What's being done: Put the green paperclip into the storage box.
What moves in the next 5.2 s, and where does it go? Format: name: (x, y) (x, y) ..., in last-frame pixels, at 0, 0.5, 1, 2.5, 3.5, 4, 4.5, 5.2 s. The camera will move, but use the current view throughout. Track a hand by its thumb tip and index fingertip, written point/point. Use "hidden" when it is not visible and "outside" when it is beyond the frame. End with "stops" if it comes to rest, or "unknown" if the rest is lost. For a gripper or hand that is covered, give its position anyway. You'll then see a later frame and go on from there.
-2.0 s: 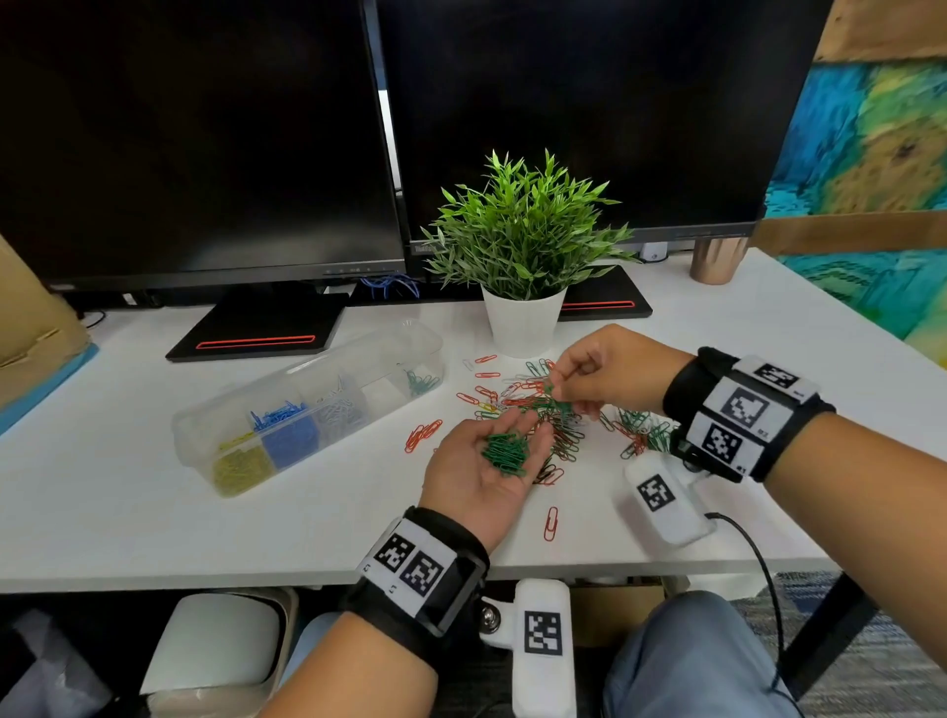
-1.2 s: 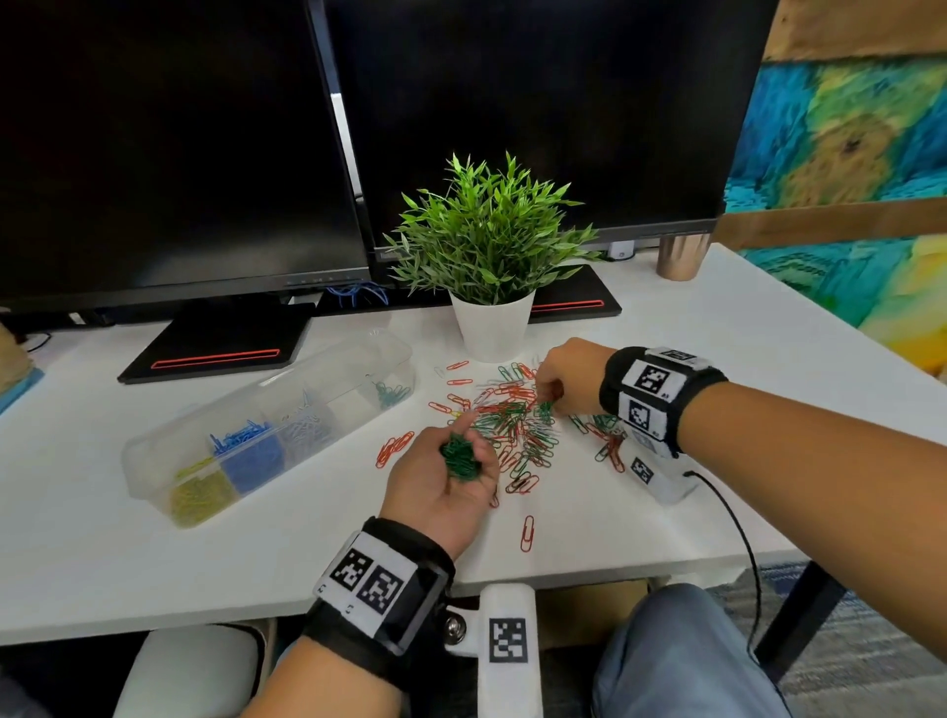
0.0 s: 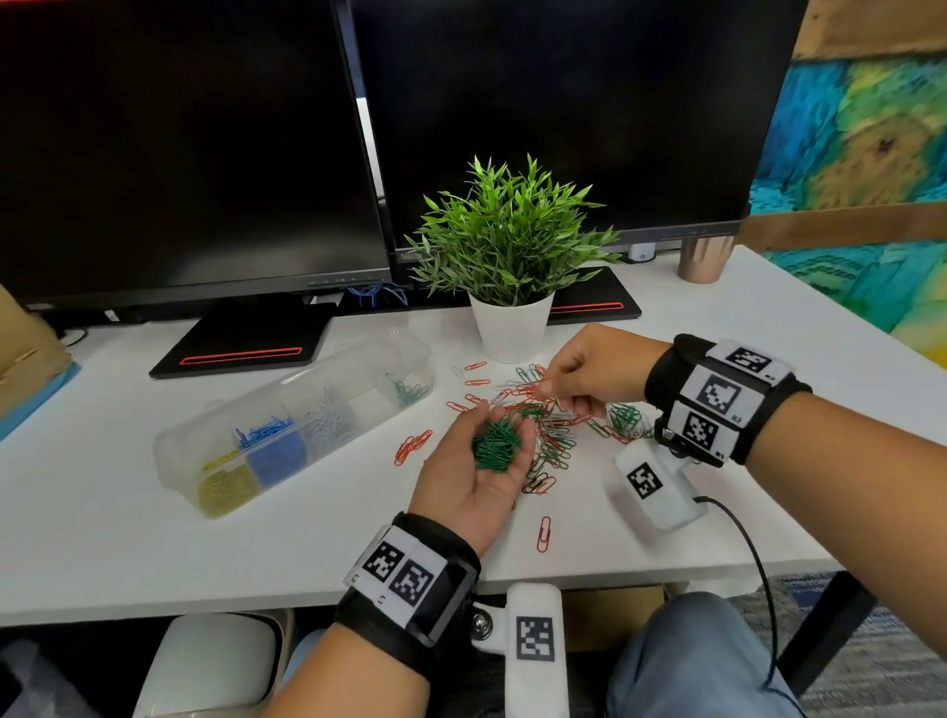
bunch of green paperclips: (496, 446) (499, 458) (504, 461) (345, 325) (394, 403) stops
bunch of green paperclips: hidden hidden hidden hidden hidden (604, 443) (590, 464) (596, 444)
left hand: (500, 401)/(503, 402) (512, 424)/(511, 414) (518, 430)/(521, 418) (356, 308)/(357, 302) (394, 318)/(394, 331) (609, 396)/(635, 409) (593, 415)/(619, 434) (614, 422)/(628, 417)
right hand: (538, 389)/(552, 405) (628, 400)/(647, 407) (614, 408)/(628, 400) (656, 420)/(652, 413) (655, 412)/(650, 408) (619, 401)/(613, 402) (676, 438)/(679, 443) (621, 432)/(612, 422)

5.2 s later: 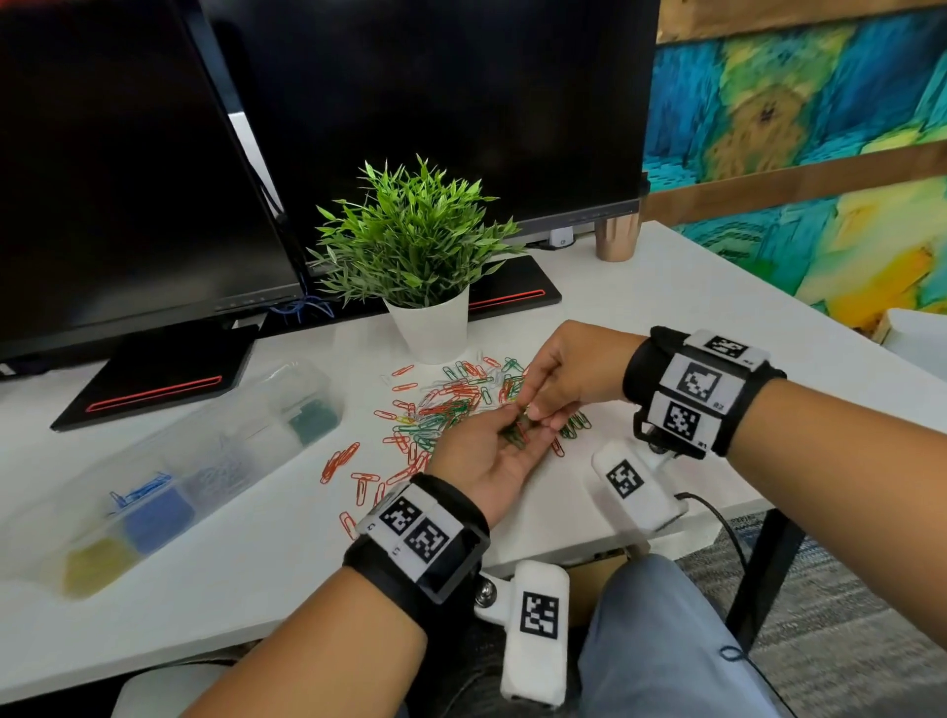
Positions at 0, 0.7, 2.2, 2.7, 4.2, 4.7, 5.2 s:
bunch of green paperclips: (513, 432) (487, 431) (493, 471) (460, 453) (389, 472) (398, 471) (409, 462)
left hand: (527, 408)/(542, 401) (488, 417)/(501, 402) (493, 430)/(525, 436) (464, 429)/(468, 415) (385, 445)/(402, 433) (399, 441)/(418, 430) (400, 429)/(419, 415)
right hand: (534, 418)/(525, 409) (525, 400)/(522, 400) (570, 410)/(568, 409) (546, 414)/(579, 391) (484, 425)/(472, 423) (441, 409)/(430, 407) (412, 428)/(410, 423)

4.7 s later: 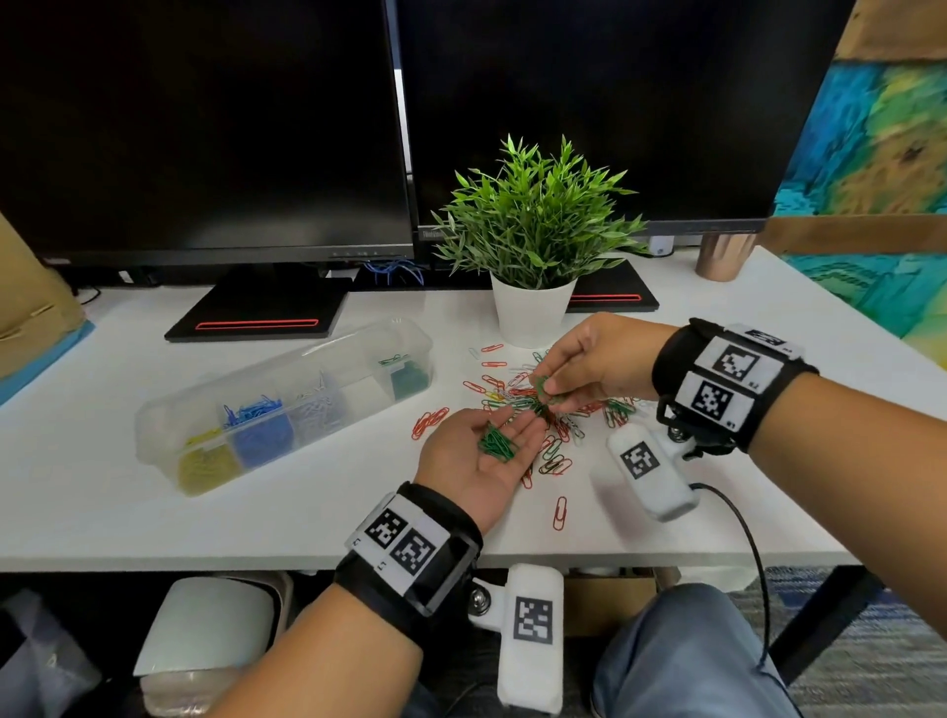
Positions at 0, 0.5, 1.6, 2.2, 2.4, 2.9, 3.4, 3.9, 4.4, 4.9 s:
bunch of green paperclips: (496, 443) (505, 436) (508, 438) (469, 445) (492, 448) (475, 441) (462, 446) (459, 448) (450, 446) (465, 442)
left hand: (501, 414)/(522, 407) (504, 402)/(520, 393) (518, 425)/(530, 398) (478, 415)/(487, 404) (501, 408)/(505, 406) (485, 415)/(499, 400) (461, 411)/(478, 403) (457, 411)/(474, 403) (446, 411)/(457, 400) (462, 408)/(484, 400)
right hand: (550, 391)/(537, 387) (521, 403)/(518, 398) (501, 413)/(511, 420) (559, 385)/(566, 403) (522, 387)/(525, 398) (558, 367)/(565, 383) (553, 430)/(552, 439) (566, 407)/(575, 417) (539, 394)/(538, 390) (521, 376)/(520, 376)

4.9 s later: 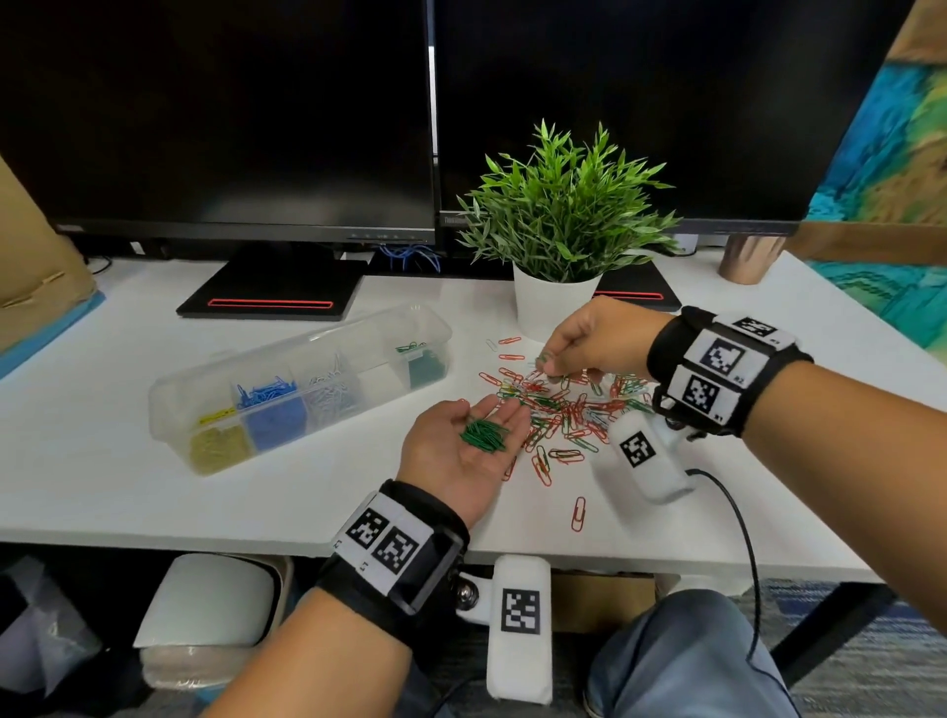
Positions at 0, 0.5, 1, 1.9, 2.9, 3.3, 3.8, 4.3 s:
bunch of green paperclips: (484, 435) (499, 426) (462, 435) (460, 426) (468, 426) (467, 426) (446, 431) (445, 431)
left hand: (482, 401)/(505, 394) (501, 392)/(522, 382) (467, 407)/(475, 396) (465, 398)/(473, 386) (463, 399)/(483, 390) (470, 399)/(475, 387) (453, 407)/(458, 392) (454, 406)/(458, 396)
right hand: (543, 371)/(543, 371) (524, 362)/(513, 370) (542, 397)/(546, 396) (519, 381)/(520, 387) (511, 372)/(524, 385) (482, 387)/(493, 397) (505, 397)/(494, 388) (507, 408)/(530, 393)

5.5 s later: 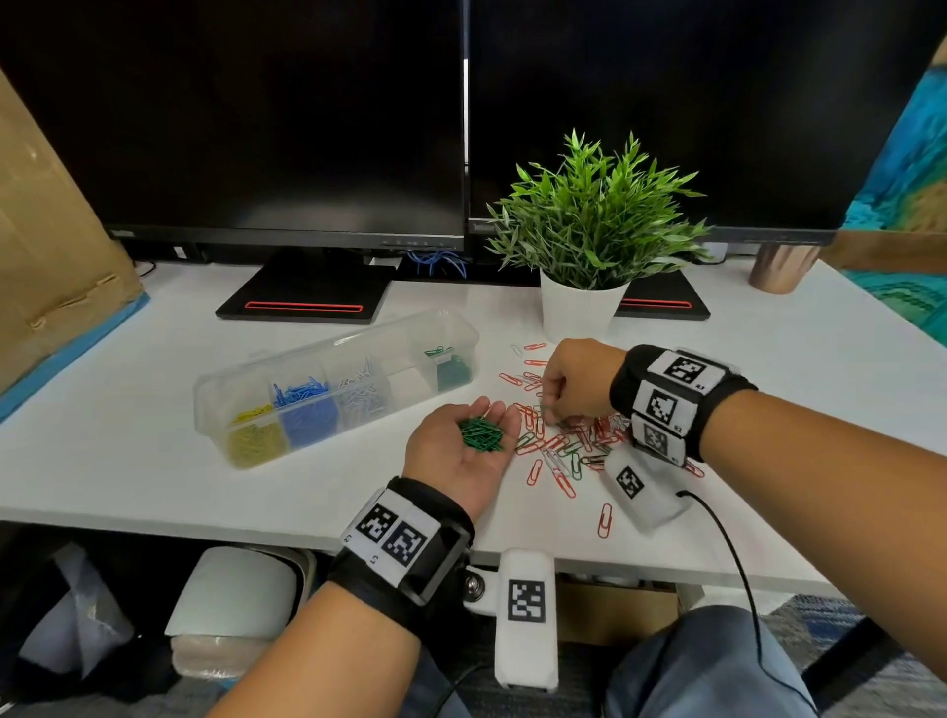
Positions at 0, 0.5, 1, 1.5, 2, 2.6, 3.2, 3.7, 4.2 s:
bunch of green paperclips: (479, 434) (466, 431) (468, 435) (485, 438) (494, 440) (496, 444) (509, 403) (528, 417) (525, 423)
left hand: (483, 409)/(494, 401) (463, 402)/(476, 395) (462, 408)/(477, 401) (489, 412)/(495, 405) (495, 413)/(504, 407) (496, 411)/(502, 405) (504, 372)/(515, 369) (527, 385)/(546, 379) (531, 401)/(543, 391)
right hand: (549, 415)/(551, 415) (516, 402)/(508, 405) (519, 390)/(519, 397) (572, 476)/(565, 449) (575, 438)/(568, 441) (571, 450)/(570, 441) (583, 459)/(577, 448) (553, 404)/(556, 391) (623, 458)/(646, 461)

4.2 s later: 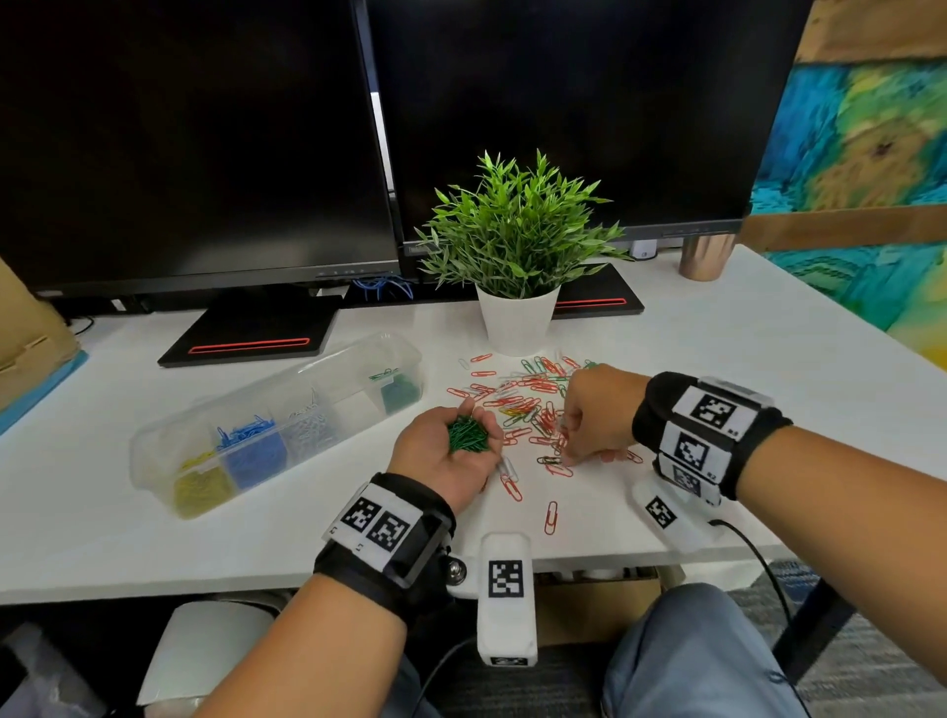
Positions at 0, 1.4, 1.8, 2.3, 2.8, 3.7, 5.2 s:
bunch of green paperclips: (468, 434) (471, 443) (467, 448) (477, 437) (467, 443) (475, 431) (352, 339)
left hand: (471, 412)/(481, 401) (477, 420)/(477, 405) (483, 417)/(486, 418) (494, 388)/(498, 401) (491, 405)/(490, 407) (507, 399)/(510, 405) (368, 343)/(355, 332)
right hand: (565, 455)/(586, 455) (553, 442)/(558, 456) (552, 445)/(559, 453) (518, 407)/(518, 411) (523, 382)/(519, 390) (512, 374)/(506, 379) (585, 431)/(573, 454)

